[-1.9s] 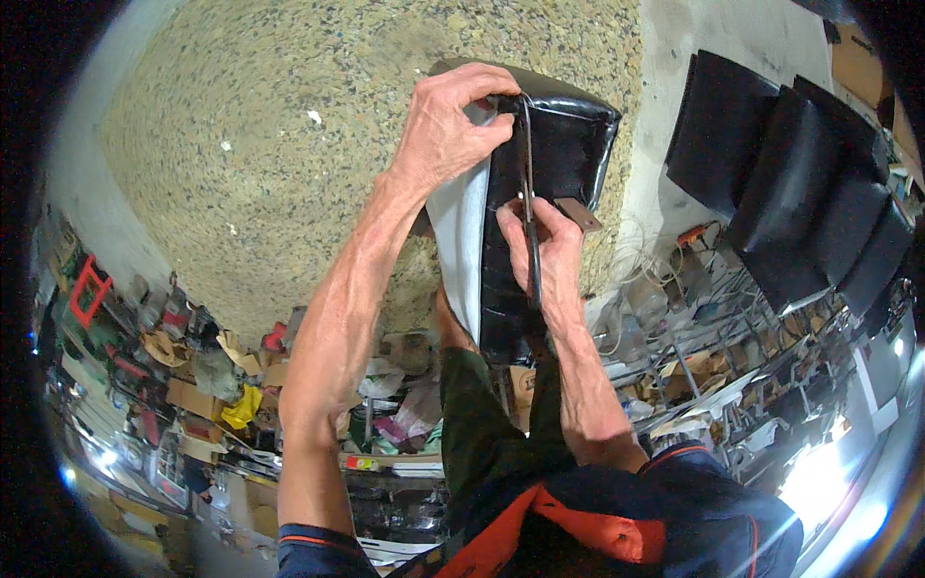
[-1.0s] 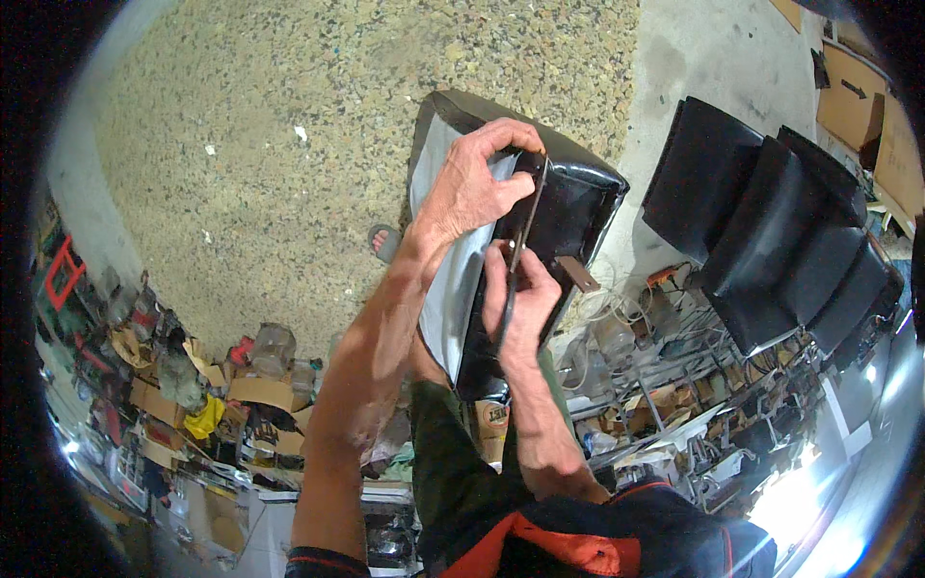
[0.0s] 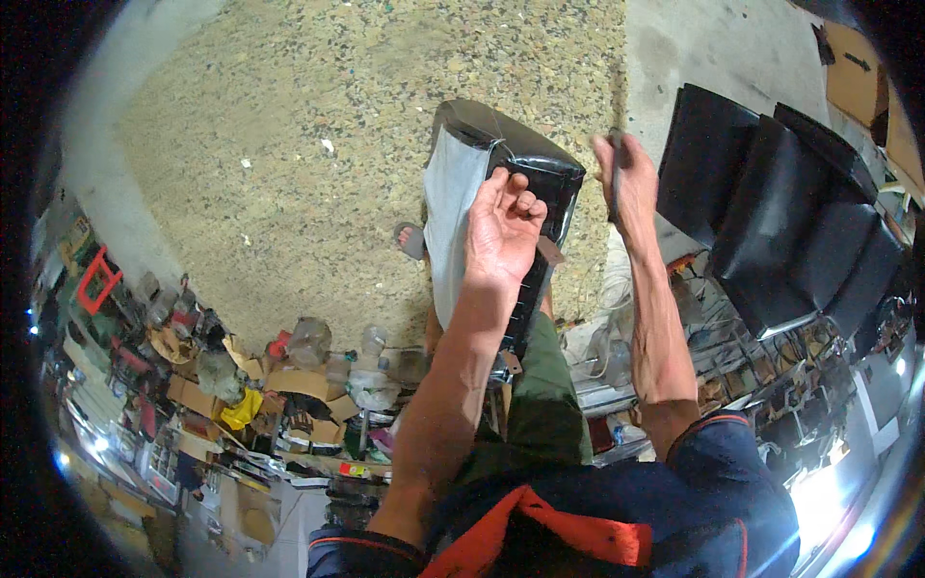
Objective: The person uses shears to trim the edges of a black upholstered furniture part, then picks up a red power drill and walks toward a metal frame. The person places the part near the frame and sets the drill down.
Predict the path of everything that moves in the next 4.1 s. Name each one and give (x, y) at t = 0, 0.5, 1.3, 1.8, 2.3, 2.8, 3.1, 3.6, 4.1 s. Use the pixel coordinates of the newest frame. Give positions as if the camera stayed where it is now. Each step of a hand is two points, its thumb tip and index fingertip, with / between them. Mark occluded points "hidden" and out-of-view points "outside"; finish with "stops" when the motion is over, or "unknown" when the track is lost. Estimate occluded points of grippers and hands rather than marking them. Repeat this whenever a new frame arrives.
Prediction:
black upholstered seat cushion with grey flap: (499, 195) (486, 201) (437, 176) (411, 141) (397, 138) stops
large metal shears: (617, 162) (570, 193) (578, 301) (470, 247) (453, 284) (439, 285) (447, 285) (437, 282) (442, 292)
left hand: (500, 172)/(504, 173) (469, 223)/(476, 243) (414, 330)/(428, 383) (383, 266)/(389, 295) (362, 257)/(366, 267) (366, 253)/(372, 266) (367, 252)/(373, 263) (363, 252)/(370, 260) (372, 250)/(375, 255)
right hand: (593, 141)/(604, 146) (536, 205)/(547, 203) (512, 316)/(537, 300) (449, 272)/(456, 240) (461, 311)/(455, 301) (437, 306)/(433, 300) (448, 308)/(444, 303) (432, 301)/(434, 293) (431, 311)/(441, 302)

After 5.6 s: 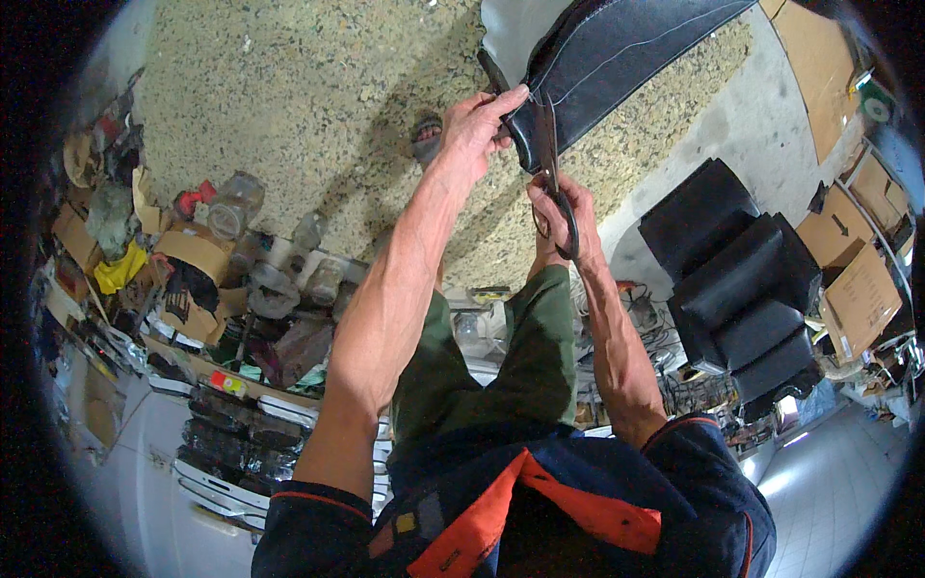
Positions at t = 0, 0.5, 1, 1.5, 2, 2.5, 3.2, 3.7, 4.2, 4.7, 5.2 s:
black upholstered seat cushion with grey flap: (607, 55) (607, 55) (602, 54) (620, 39) stops
large metal shears: (552, 181) (634, 171) (641, 139) (614, 175) (598, 179) (588, 172) (435, 310) (598, 269) (699, 239) (665, 251) (597, 236)
left hand: (526, 92)/(512, 103) (526, 92)/(514, 104) (543, 110)/(511, 98) (532, 98)/(525, 97) (521, 109)/(513, 109) (510, 119)/(502, 120) (259, 249)/(268, 236) (502, 149)/(498, 147) (272, 308)/(268, 311) (540, 155)/(533, 144) (548, 153)/(544, 143)
right hand: (531, 189)/(536, 191) (639, 163)/(617, 170) (621, 135)/(620, 124) (591, 183)/(584, 172) (594, 204)/(586, 212) (584, 195)/(588, 205) (462, 319)/(446, 306) (570, 299)/(568, 284) (669, 259)/(672, 255) (646, 260)/(632, 266) (573, 242)/(568, 259)

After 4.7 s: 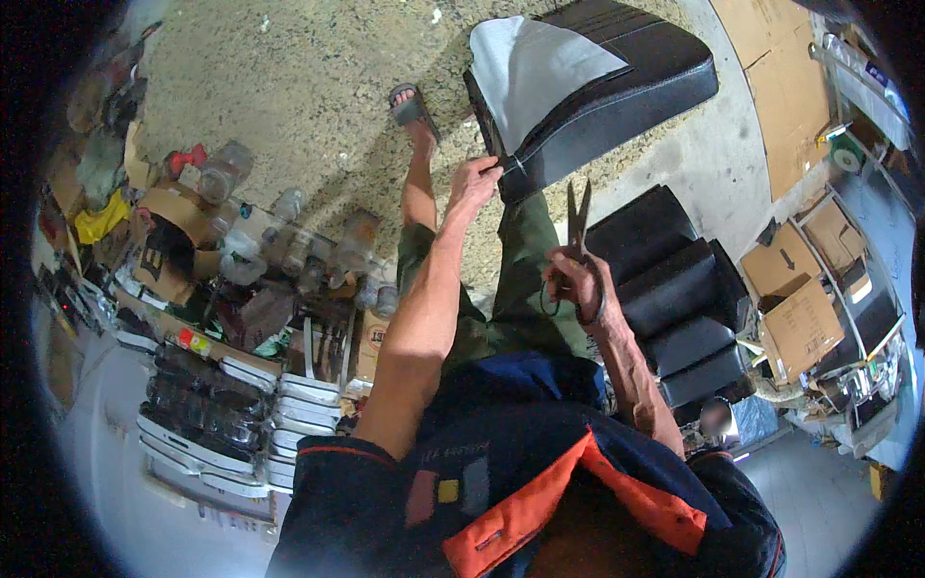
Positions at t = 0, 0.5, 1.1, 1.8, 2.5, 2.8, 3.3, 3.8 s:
large metal shears: (577, 251) (526, 235) (517, 220) (513, 213) (512, 213) (510, 221) (524, 219) (535, 216)
right hand: (560, 256)/(551, 260) (509, 238)/(504, 250) (499, 227)/(498, 243) (497, 220)/(499, 234) (497, 223)/(500, 239) (494, 219)/(495, 238) (507, 225)/(514, 237) (522, 223)/(529, 237)

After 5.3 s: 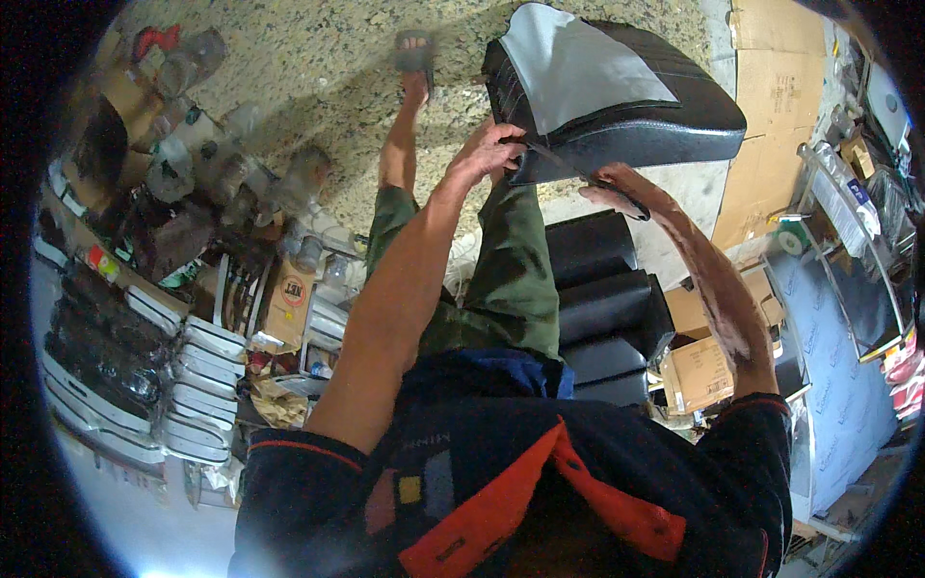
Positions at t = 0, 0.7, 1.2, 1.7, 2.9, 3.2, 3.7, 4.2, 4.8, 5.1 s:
large metal shears: (585, 176) (593, 162) (608, 178) (594, 169) (575, 150) (578, 150) (560, 170) (603, 175) (592, 176) (588, 172)
right hand: (582, 192)/(598, 198) (592, 178)/(606, 173) (599, 190)/(613, 197) (620, 179)/(620, 170) (599, 146)/(603, 143) (596, 145)/(601, 140) (582, 171)/(586, 170) (607, 187)/(616, 184) (588, 195)/(604, 200) (592, 192)/(601, 197)

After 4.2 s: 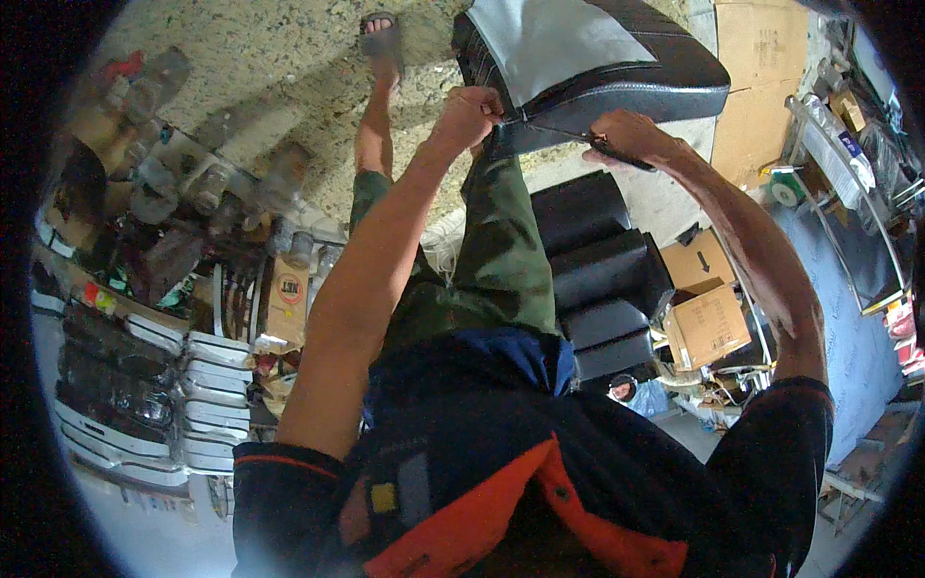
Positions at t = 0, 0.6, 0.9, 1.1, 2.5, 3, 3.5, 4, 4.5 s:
large metal shears: (585, 139) (573, 141) (569, 138) (567, 143) (592, 173) (544, 179) (539, 177) (541, 175) (545, 170)
left hand: (498, 120)/(499, 112) (498, 119)/(497, 110) (495, 119)/(497, 109) (496, 118)/(496, 109) (512, 115)/(498, 112) (491, 116)/(485, 117) stops
right hand: (590, 151)/(600, 147) (571, 160)/(588, 164) (575, 157)/(585, 161) (567, 161)/(584, 159) (578, 190)/(599, 203) (532, 187)/(530, 212) (523, 186)/(522, 208) (522, 183)/(520, 205) (526, 175)/(531, 197)

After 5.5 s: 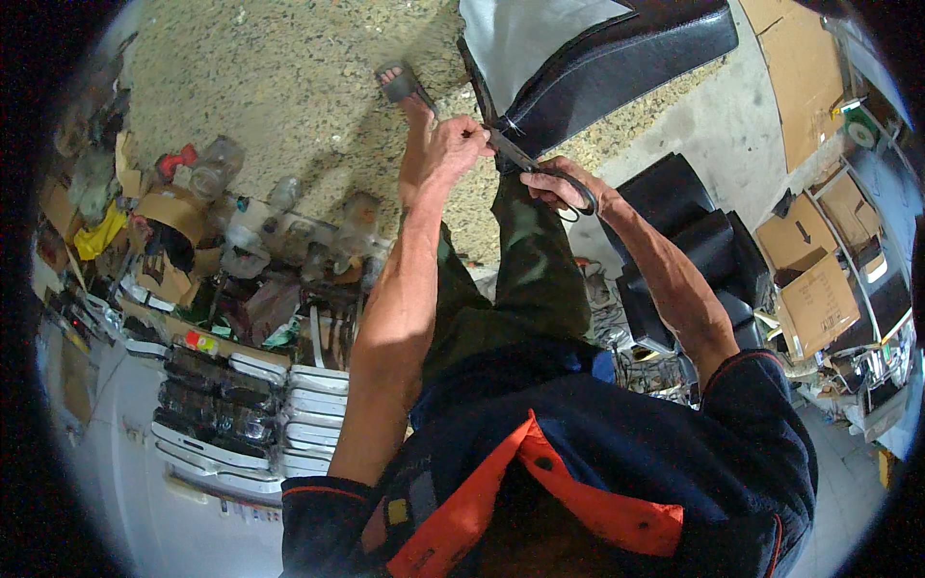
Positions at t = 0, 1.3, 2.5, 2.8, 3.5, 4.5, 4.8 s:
black upholstered seat cushion with grey flap: (581, 58) (581, 58) (586, 49) (582, 50) (582, 56) (710, 46) (687, 35)
large metal shears: (532, 168) hidden (344, 164) (344, 164) (344, 164) hidden hidden
left hand: (484, 132)/(484, 139) (336, 224)/(312, 235) (481, 130)/(486, 126) (485, 132)/(486, 131) (498, 130)/(505, 127) (668, 95)/(664, 95) (629, 66)/(621, 66)
right hand: (523, 177)/(539, 196) (558, 125)/(567, 109) (552, 73)/(623, 102) (550, 72)/(623, 108) (563, 68)/(631, 101) (691, 110)/(704, 123) (675, 105)/(689, 111)

